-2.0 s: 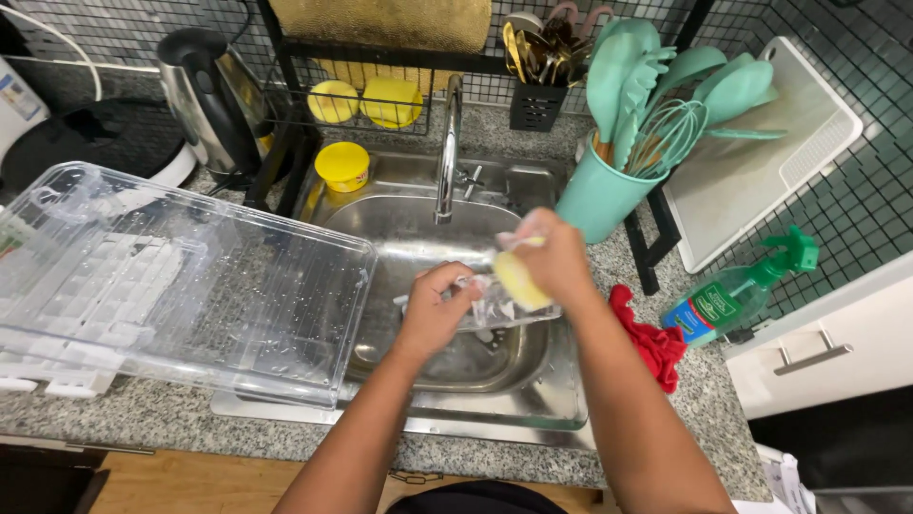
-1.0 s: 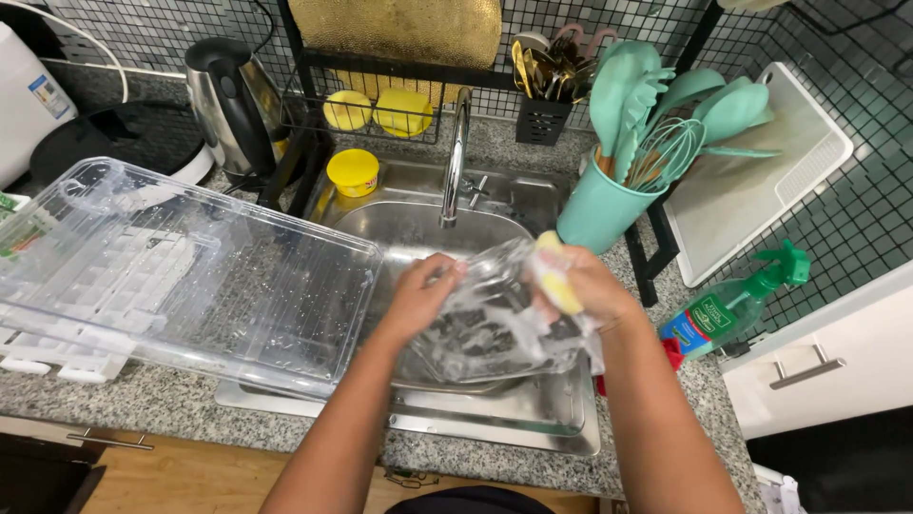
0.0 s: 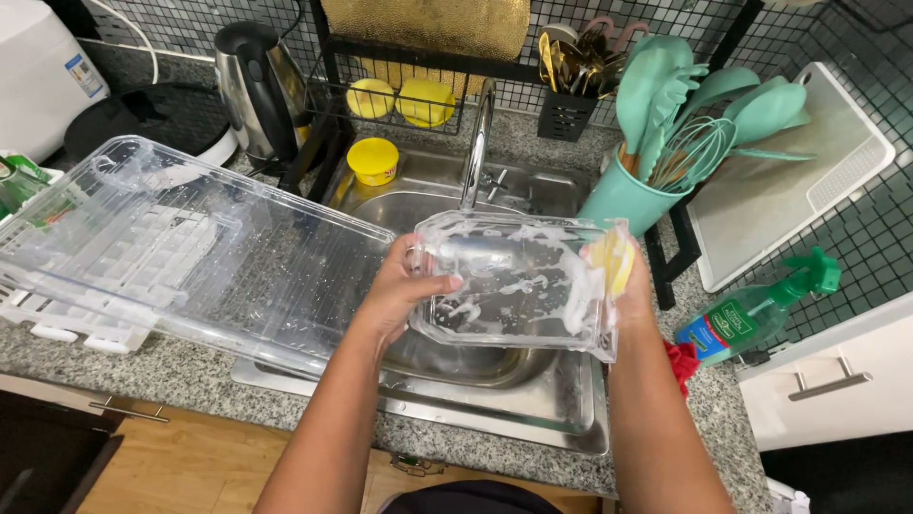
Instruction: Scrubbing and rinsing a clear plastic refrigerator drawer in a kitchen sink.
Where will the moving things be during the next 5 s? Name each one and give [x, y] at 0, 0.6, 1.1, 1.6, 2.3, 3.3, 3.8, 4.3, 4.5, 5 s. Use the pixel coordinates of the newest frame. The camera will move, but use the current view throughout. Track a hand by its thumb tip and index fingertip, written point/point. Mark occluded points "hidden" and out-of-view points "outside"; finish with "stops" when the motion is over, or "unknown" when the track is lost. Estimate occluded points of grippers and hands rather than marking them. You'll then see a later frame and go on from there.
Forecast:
small clear plastic refrigerator drawer: [514, 283] [505, 297] [504, 294] [511, 292] [496, 281] [493, 287] [494, 278] [497, 283] [503, 281] [495, 283]
round yellow sponge: [613, 263] [577, 253] [559, 265] [511, 283] [570, 248] [524, 261] [491, 267] [535, 268] [492, 274] [548, 259]
left hand: [455, 281]/[433, 237] [475, 277]/[453, 272] [470, 269]/[459, 275] [464, 273]/[455, 269] [488, 303]/[448, 294] [488, 300]/[452, 289] [483, 299]/[444, 287] [495, 304]/[446, 292] [487, 302]/[450, 291] [486, 300]/[447, 288]
right hand: [627, 230]/[601, 237] [570, 244]/[600, 216] [581, 249]/[593, 221] [496, 289]/[507, 255] [557, 235]/[567, 227] [515, 261]/[519, 255] [485, 278]/[484, 259] [520, 265]/[522, 256] [484, 279]/[490, 259] [526, 253]/[540, 246]

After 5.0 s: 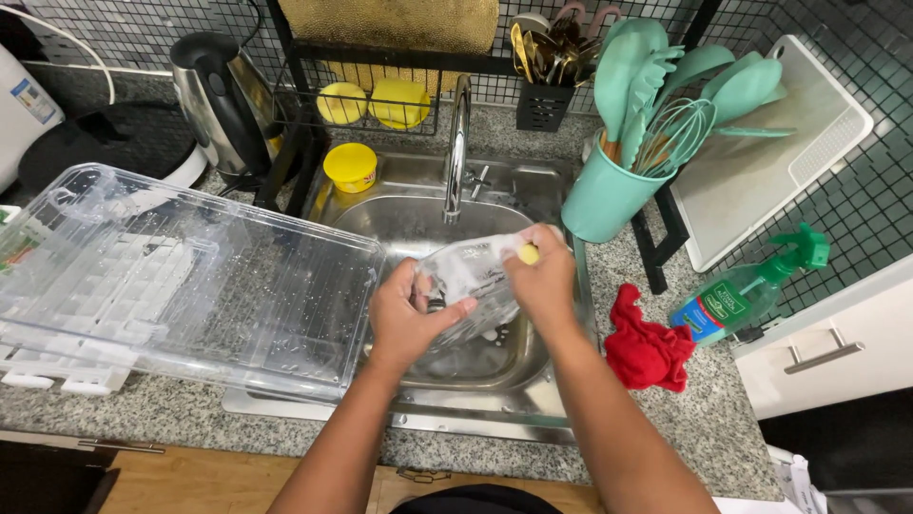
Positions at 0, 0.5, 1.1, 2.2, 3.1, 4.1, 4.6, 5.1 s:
small clear plastic refrigerator drawer: [478, 284] [478, 283] [478, 285] [479, 278] [502, 285] [470, 282] [477, 284] [476, 290]
round yellow sponge: [529, 254] [539, 251] [524, 250] [487, 268] [568, 221] [479, 256] [514, 213] [491, 212]
left hand: [470, 302]/[429, 294] [469, 303]/[430, 293] [469, 313]/[425, 302] [464, 302]/[430, 287] [459, 312]/[451, 319] [402, 235]/[423, 262] [399, 239]/[423, 267] [399, 229]/[422, 259]
right hand: [507, 250]/[520, 242] [521, 247]/[541, 232] [524, 257]/[527, 246] [476, 278]/[477, 255] [563, 221]/[576, 207] [465, 282]/[471, 239] [517, 230]/[528, 205] [491, 221]/[498, 191]

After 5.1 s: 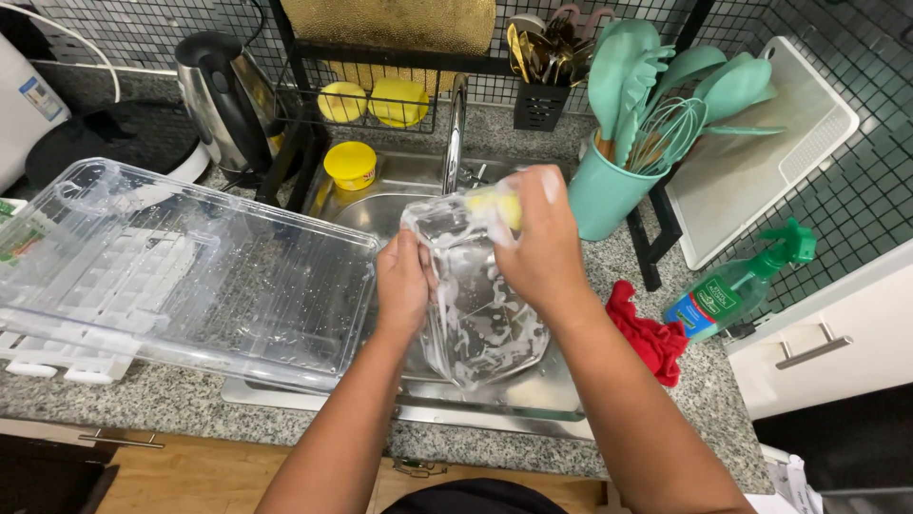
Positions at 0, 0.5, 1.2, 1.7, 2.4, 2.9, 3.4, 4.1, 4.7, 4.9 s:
round yellow sponge: [495, 210] [484, 212] [488, 210] [503, 212] [507, 212] [489, 212] [495, 206] [479, 257] [539, 258] [534, 284]
left hand: [403, 227]/[425, 257] [408, 229]/[427, 258] [413, 229]/[432, 259] [419, 232]/[436, 263] [423, 238]/[437, 266] [405, 239]/[423, 268] [417, 234]/[433, 262] [417, 236]/[433, 265] [407, 234]/[428, 261] [413, 243]/[434, 266]
right hand: [495, 219]/[502, 189] [496, 225]/[498, 200] [488, 246]/[467, 215] [505, 244]/[489, 216] [500, 250]/[490, 220] [510, 247]/[491, 218] [491, 255]/[486, 224] [475, 289]/[482, 270] [551, 235]/[541, 228] [539, 248]/[523, 244]

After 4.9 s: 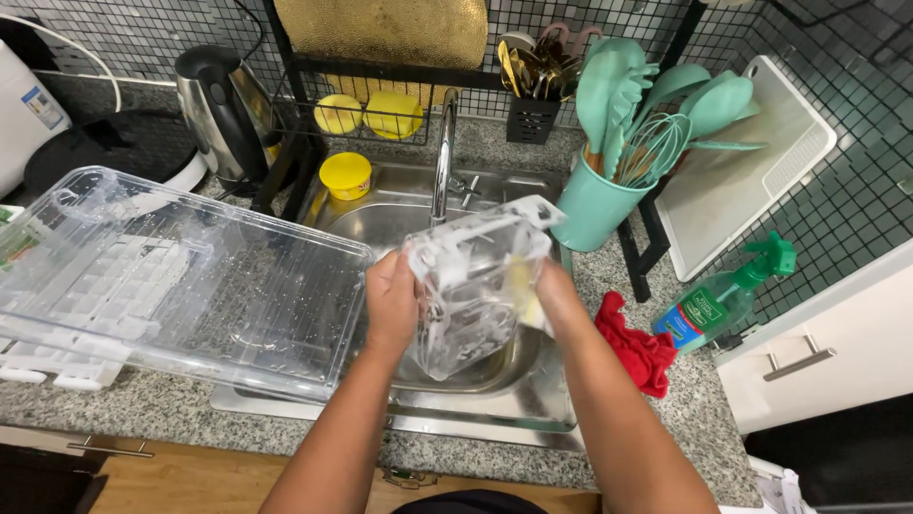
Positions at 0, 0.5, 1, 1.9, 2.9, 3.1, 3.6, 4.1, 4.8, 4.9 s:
small clear plastic refrigerator drawer: [475, 286] [528, 318] [499, 294] [465, 306] [463, 294] [460, 292] [439, 278] [430, 275] [426, 280] [424, 282]
round yellow sponge: [525, 291] [545, 312] [552, 285] [535, 290] [558, 278] [555, 273] [563, 276] stops
left hand: [405, 250]/[426, 274] [461, 298]/[448, 298] [442, 294]/[447, 242] [427, 300]/[407, 276] [424, 293]/[407, 273] [420, 292]/[405, 269] [410, 280]/[392, 260] [403, 279]/[384, 262] [400, 286]/[383, 267] [402, 286]/[383, 267]
right hand: [531, 257]/[515, 252] [552, 287]/[540, 278] [551, 266]/[555, 240] [546, 239]/[544, 245] [567, 275]/[580, 260] [535, 267]/[550, 248] [461, 229]/[461, 212] [452, 177]/[450, 189] [445, 214]/[455, 209] [443, 224]/[449, 228]

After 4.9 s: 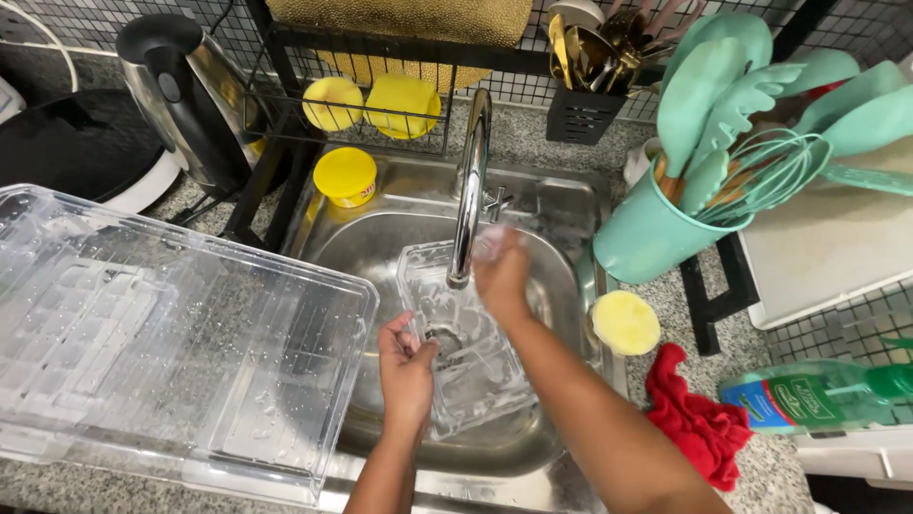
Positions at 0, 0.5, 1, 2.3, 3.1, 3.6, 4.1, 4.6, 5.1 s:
small clear plastic refrigerator drawer: [462, 337] [477, 341] [479, 349] [508, 345] [484, 344] [498, 313] [499, 328] [498, 339] [486, 348]
left hand: [435, 343]/[412, 316] [436, 349]/[417, 324] [443, 352]/[423, 326] [471, 349]/[451, 312] [457, 357]/[433, 304] [493, 389]/[487, 346] [454, 370]/[450, 359] [470, 376]/[453, 379] [439, 353]/[409, 310]
right hand: [481, 248]/[488, 251] [428, 294]/[443, 308] [480, 310]/[483, 312] [545, 318]/[555, 288] [508, 331]/[506, 331] [501, 322]/[492, 326] [544, 302]/[538, 298] [545, 308]/[546, 308] [531, 303]/[539, 290]

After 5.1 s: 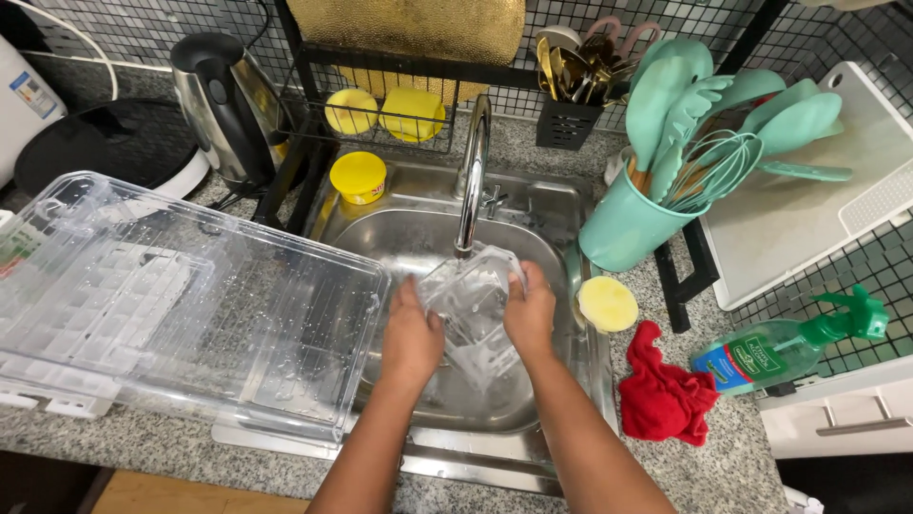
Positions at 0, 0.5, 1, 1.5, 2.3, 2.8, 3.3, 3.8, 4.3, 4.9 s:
small clear plastic refrigerator drawer: [474, 311] [469, 317] [470, 310] [482, 299] [481, 306] [481, 310] [491, 299] [502, 284] [499, 290] [477, 281]
left hand: [433, 311]/[407, 275] [430, 324]/[413, 282] [442, 323]/[413, 280] [461, 307]/[415, 258] [428, 312]/[423, 284] [421, 326]/[419, 293] [427, 336]/[426, 296] [455, 333]/[442, 298] [448, 295]/[446, 262] [455, 291]/[434, 271]
right hand: [514, 274]/[522, 264] [490, 277]/[492, 262] [487, 278]/[486, 263] [489, 273]/[479, 257] [465, 283]/[441, 274] [448, 266]/[429, 253] [471, 247]/[476, 245] [458, 276]/[465, 257] [454, 300]/[460, 283] [437, 330]/[436, 303]

